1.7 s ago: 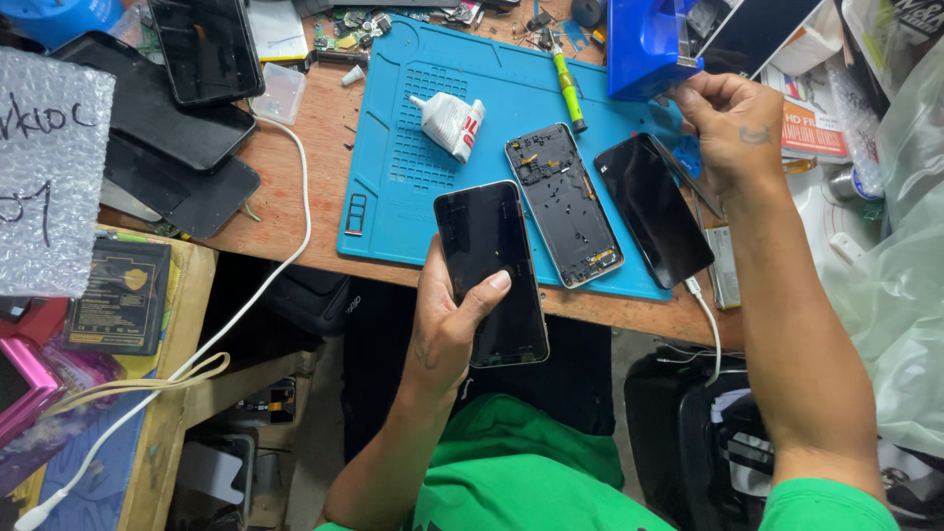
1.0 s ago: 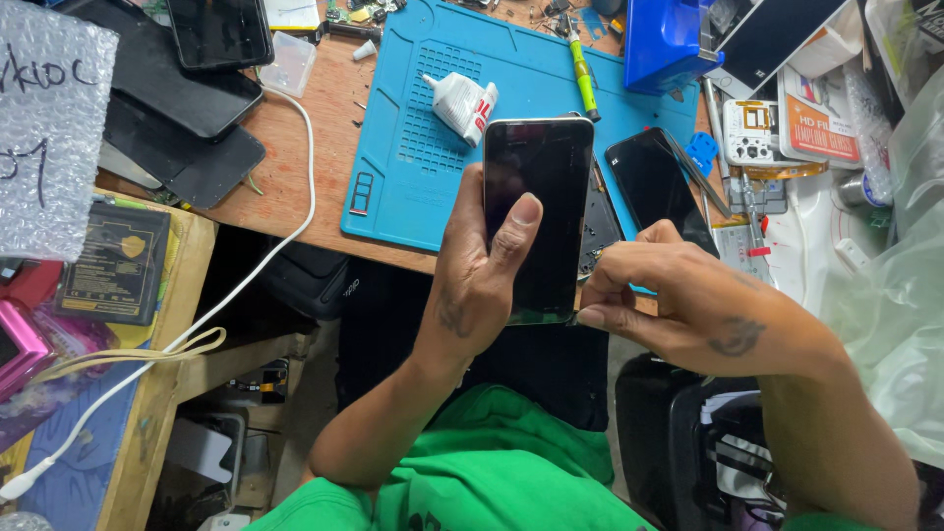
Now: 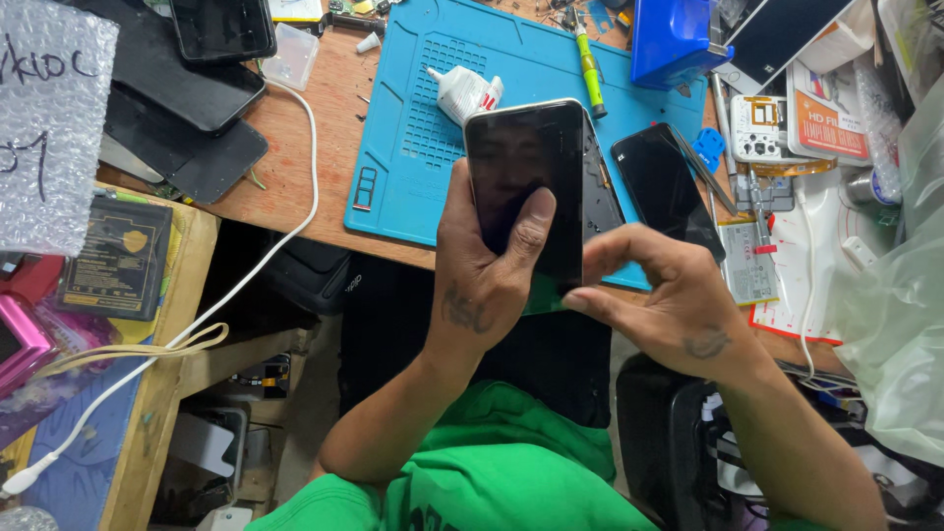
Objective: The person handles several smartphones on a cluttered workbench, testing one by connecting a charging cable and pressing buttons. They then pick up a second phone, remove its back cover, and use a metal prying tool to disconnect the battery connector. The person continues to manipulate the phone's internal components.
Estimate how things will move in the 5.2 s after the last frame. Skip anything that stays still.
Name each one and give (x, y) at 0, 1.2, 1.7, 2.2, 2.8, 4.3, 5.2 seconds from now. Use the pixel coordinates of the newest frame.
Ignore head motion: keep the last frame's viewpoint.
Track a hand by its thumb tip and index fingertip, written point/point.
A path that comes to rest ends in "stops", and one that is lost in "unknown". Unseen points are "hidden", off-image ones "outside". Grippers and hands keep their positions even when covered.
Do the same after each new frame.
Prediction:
black smartphone with silver rim: (527, 207) (535, 232) (578, 312) (574, 255) (560, 230) (586, 190) (565, 197)
left hand: (547, 200)/(530, 174) (528, 209)/(536, 178) (507, 331)/(540, 303) (532, 325)/(550, 295) (532, 305)/(540, 273) (660, 236)/(561, 127) (627, 260)/(532, 104)
right hand: (573, 299)/(582, 259) (605, 296)/(588, 294) (655, 271)/(645, 258) (638, 267)/(555, 213) (627, 217)/(537, 186) (639, 188)/(622, 175) (624, 195)/(605, 190)

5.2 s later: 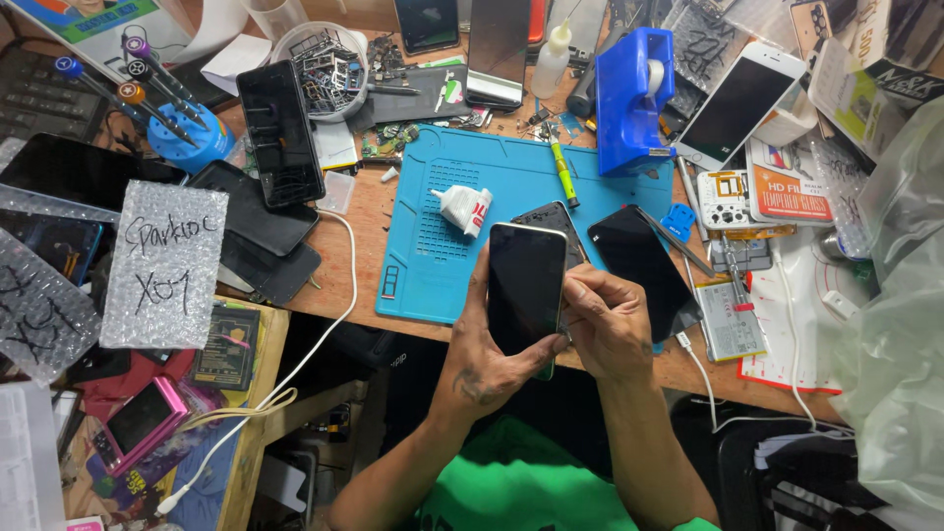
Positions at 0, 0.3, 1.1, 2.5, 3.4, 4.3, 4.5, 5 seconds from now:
black smartphone with silver rim: (525, 295) (508, 309) (497, 301) (464, 318) (356, 316) (360, 261) (388, 251) (393, 254)
white glue tube with red lettering: (465, 208) (465, 208) (465, 208) (465, 208) (465, 208) (515, 213) (521, 231) (523, 247)
left hand: (567, 343)/(490, 236) (561, 349)/(483, 238) (551, 345)/(481, 240) (479, 314)/(463, 258) (411, 304)/(384, 260) (416, 242)/(394, 202) (433, 230)/(406, 193) (439, 251)/(414, 216)
right hand: (578, 286)/(562, 284) (573, 291)/(557, 283) (571, 291)/(553, 286) (544, 287)/(504, 283) (421, 365)/(449, 274) (485, 250)/(517, 176) (492, 271)/(527, 198) (516, 271)/(525, 221)

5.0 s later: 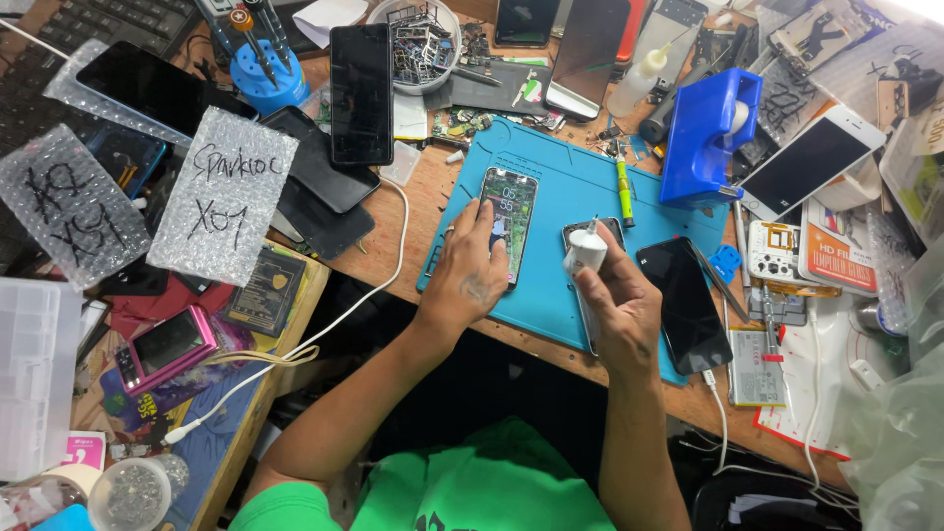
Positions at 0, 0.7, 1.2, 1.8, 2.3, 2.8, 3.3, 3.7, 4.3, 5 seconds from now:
white glue tube with red lettering: (586, 252) (606, 295) (617, 288) (667, 291) (660, 298) (660, 302) (649, 303) (636, 302) (585, 307) (519, 296)
small white glue cap: (454, 156) (459, 153) (544, 229) (584, 261) (596, 278) (593, 280) (596, 284) hidden hidden (495, 271)
left hand: (503, 238)/(483, 200) (457, 158)/(451, 158) (541, 238)/(535, 229) (584, 267)/(579, 254) (592, 281)/(589, 273) (577, 282)/(579, 269) (599, 300)/(602, 274) (600, 304)/(605, 293) (547, 300)/(559, 294) (542, 310)/(531, 270)
right hand: (582, 273)/(595, 228) (649, 297)/(606, 264) (657, 296)/(622, 263) (703, 307)/(663, 264) (690, 317)/(650, 273) (683, 321)/(652, 276) (648, 318)/(639, 282) (628, 319)/(621, 285) (608, 298)/(570, 294) (516, 310)/(532, 278)

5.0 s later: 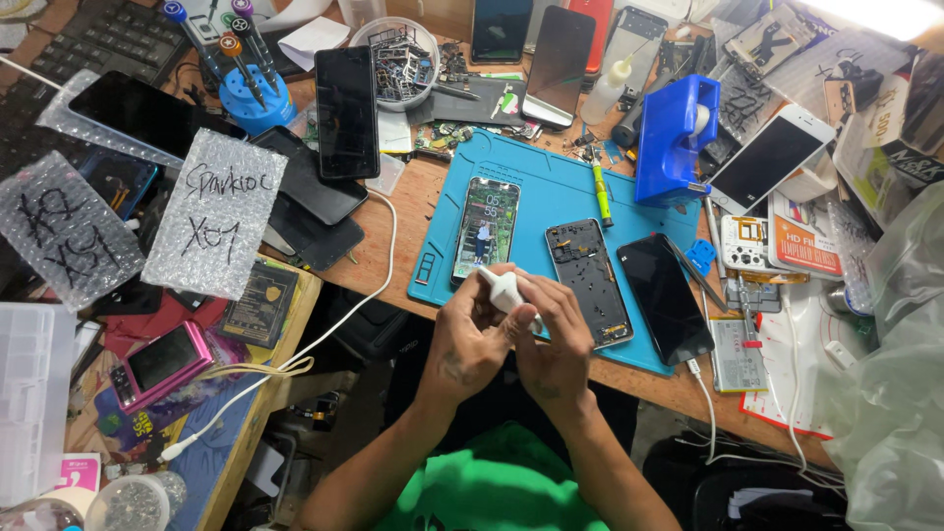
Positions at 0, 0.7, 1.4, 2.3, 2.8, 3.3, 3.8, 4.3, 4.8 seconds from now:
white glue tube with red lettering: (509, 295) (374, 231) (376, 229) (386, 216) stops
small white glue cap: (485, 274) (357, 213) (345, 202) (355, 200) stops
large smartphone with gold rim: (500, 27) (500, 27) (500, 27) (500, 27) (500, 27) outside outside stops
left hand: (531, 307)/(519, 270) (382, 244)/(353, 204) (394, 235)/(367, 201) (606, 449)/(619, 433) (542, 18)/outside outside (502, 25)/outside (493, 59)/(454, 4) outside
right hand: (506, 308)/(520, 276) (535, 405)/(540, 336) (562, 475)/(543, 397) (606, 318)/(530, 343) (681, 352)/(631, 349) (700, 348)/(653, 339) (697, 356)/(656, 343) (683, 357)/(650, 343) (682, 351)/(651, 338)

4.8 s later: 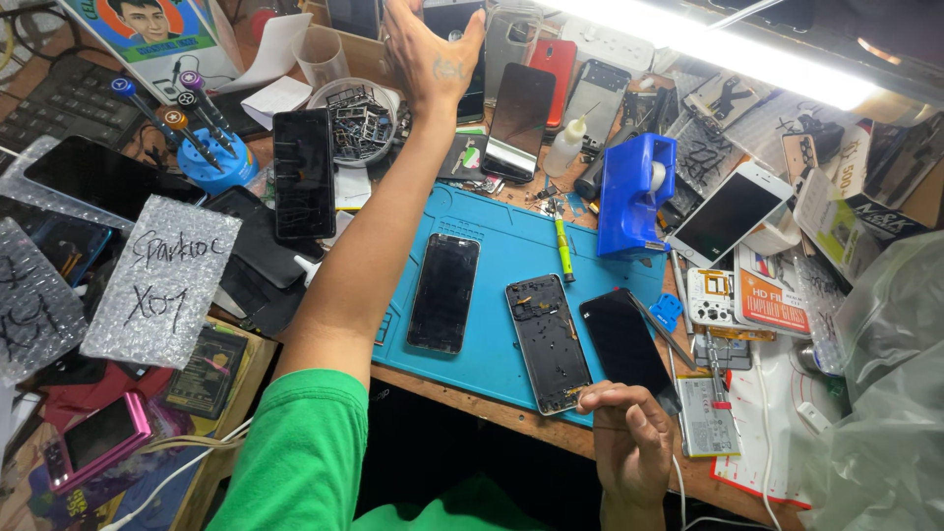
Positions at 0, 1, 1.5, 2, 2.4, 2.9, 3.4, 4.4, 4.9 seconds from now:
large smartphone with gold rim: (463, 62) (463, 62) (463, 62) (463, 62) (463, 62) (463, 62) (463, 62) (463, 62) (434, 55)
left hand: (478, 14)/outside (507, 173)/(506, 179) (428, 119)/(424, 123) (446, 114)/(409, 82) (442, 105)/(401, 65) (422, 60)/(407, 48) (462, 166)/(466, 155) (413, 151)/(420, 129) (421, 77)/(405, 54)
right hand: (637, 415)/(606, 400) (624, 414)/(594, 401) (625, 422)/(598, 411) (620, 415)/(593, 402) (618, 413)/(595, 402) (618, 412)/(593, 401) (566, 369)/(556, 351) (496, 91)/(505, 48) (463, 93)/(462, 28)

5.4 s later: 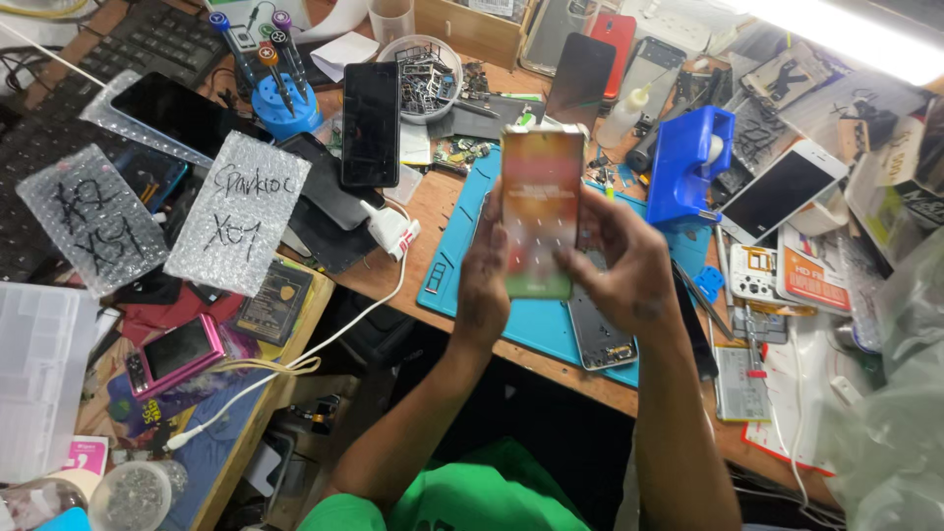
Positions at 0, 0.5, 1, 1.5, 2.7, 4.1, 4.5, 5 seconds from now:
large smartphone with gold rim: (540, 214) (576, 296) (577, 309) (582, 306) (583, 305) (578, 305) (581, 301) (577, 295)
left hand: (498, 225)/(503, 180) (520, 315)/(533, 252) (527, 332)/(537, 263) (532, 329)/(539, 263) (527, 325)/(542, 265) (520, 324)/(539, 265) (530, 326)/(539, 264) (523, 319)/(535, 261)
right hand: (558, 253)/(578, 188) (579, 351)/(612, 277) (574, 334)/(606, 290) (567, 353)/(616, 288) (579, 358)/(613, 290) (569, 335)/(583, 308) (564, 315)/(589, 306) (561, 320)/(593, 287)

